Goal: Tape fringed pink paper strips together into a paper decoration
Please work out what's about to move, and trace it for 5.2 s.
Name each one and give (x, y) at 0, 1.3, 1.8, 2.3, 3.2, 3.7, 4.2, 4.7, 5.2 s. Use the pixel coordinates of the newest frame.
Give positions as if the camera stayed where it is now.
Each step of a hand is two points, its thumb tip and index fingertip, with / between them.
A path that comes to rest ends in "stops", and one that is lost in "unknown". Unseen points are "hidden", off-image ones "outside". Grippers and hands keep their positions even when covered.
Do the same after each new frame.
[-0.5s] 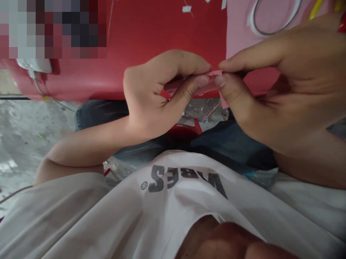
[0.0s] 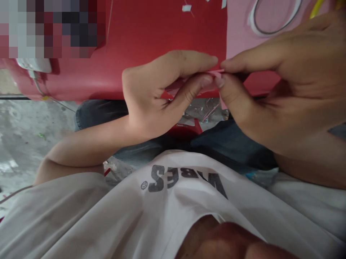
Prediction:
fringed pink paper piece: (214, 76) (198, 86) (211, 85) (212, 89) (207, 91) (207, 92) (205, 95) (205, 93) (206, 91)
left hand: (209, 79)/(226, 69) (198, 47)/(205, 56) (226, 114)/(230, 84) (216, 106)/(219, 80) (217, 91)/(213, 78) (210, 88)/(205, 82) (205, 88)/(205, 84) (203, 87)/(207, 84) (201, 86)/(207, 78)

